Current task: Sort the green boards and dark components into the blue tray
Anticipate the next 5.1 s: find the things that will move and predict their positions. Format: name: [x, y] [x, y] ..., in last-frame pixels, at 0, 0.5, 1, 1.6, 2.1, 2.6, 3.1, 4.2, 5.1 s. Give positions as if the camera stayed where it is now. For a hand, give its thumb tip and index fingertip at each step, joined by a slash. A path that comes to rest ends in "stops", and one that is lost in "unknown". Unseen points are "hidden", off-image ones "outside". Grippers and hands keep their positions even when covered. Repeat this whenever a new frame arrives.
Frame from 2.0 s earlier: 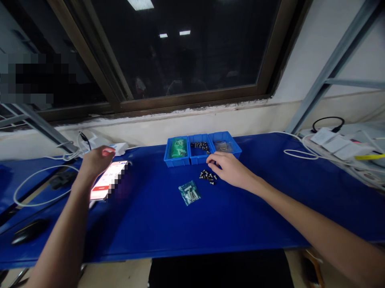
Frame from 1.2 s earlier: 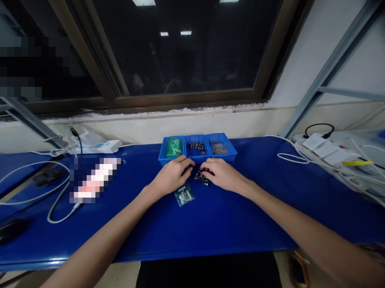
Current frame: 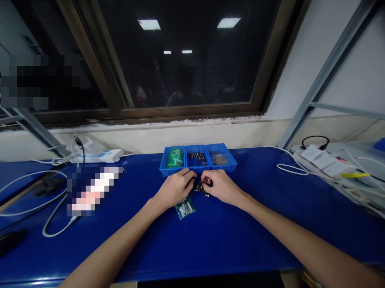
small black cylindrical component: [208, 182] [199, 174] [199, 174] [198, 176] [198, 175] [199, 175] [199, 174] hidden hidden
left hand: [193, 180]/[197, 179] [198, 183]/[198, 181] [198, 178]/[198, 177] [195, 177]/[199, 175] [198, 179]/[197, 180] [199, 179]/[197, 182] [195, 178]/[201, 175] [194, 173]/[194, 177] [195, 187]/[197, 184]
right hand: [205, 184]/[202, 185] [202, 176]/[198, 175] [202, 176]/[198, 176] [199, 177]/[200, 181] [200, 177]/[199, 177] [203, 176]/[196, 176] [199, 180]/[201, 183] [200, 170]/[197, 170] [203, 185]/[202, 186]

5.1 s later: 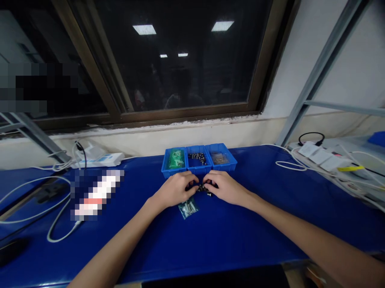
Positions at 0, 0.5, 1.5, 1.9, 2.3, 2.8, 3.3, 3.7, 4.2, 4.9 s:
left hand: [197, 187]/[199, 183] [197, 189]/[197, 187] [196, 189]/[198, 189] [199, 182]/[200, 181] stops
right hand: [205, 185]/[204, 186] [205, 185]/[202, 187] [205, 184]/[202, 186] [202, 185]/[203, 186] [203, 182]/[203, 185] [202, 181]/[204, 184] [202, 178]/[203, 182] [204, 175]/[202, 180] [205, 180]/[204, 183] [204, 180]/[204, 184]

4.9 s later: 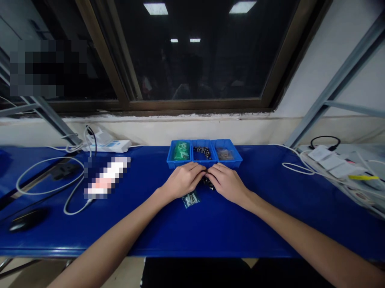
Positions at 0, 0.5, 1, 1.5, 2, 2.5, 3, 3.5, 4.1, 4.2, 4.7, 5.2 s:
left hand: [204, 174]/[207, 171] [202, 175]/[202, 177] [203, 173]/[202, 177] [204, 171]/[204, 173] [204, 173]/[206, 176] [204, 188]/[205, 183] [205, 178]/[205, 173] [208, 169]/[203, 166] [206, 173]/[209, 169] [207, 174]/[209, 170] [206, 171]/[207, 165] [207, 173]/[209, 170]

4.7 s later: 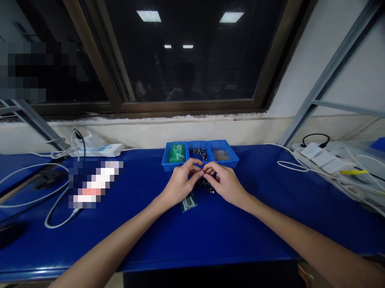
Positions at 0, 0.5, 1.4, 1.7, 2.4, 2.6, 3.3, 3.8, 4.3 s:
left hand: [203, 173]/[204, 166] [204, 174]/[205, 171] [205, 175]/[204, 179] [204, 175]/[203, 180] [199, 181]/[202, 165] [201, 188]/[201, 175] [199, 183]/[199, 182] [197, 183]/[197, 184] [200, 171]/[198, 168]
right hand: [205, 174]/[203, 173] [204, 171]/[205, 174] [207, 172]/[207, 178] [206, 172]/[205, 174] [209, 168]/[206, 171] [210, 176]/[207, 177] [208, 177]/[208, 180] [208, 178]/[207, 180] [203, 177]/[199, 176]

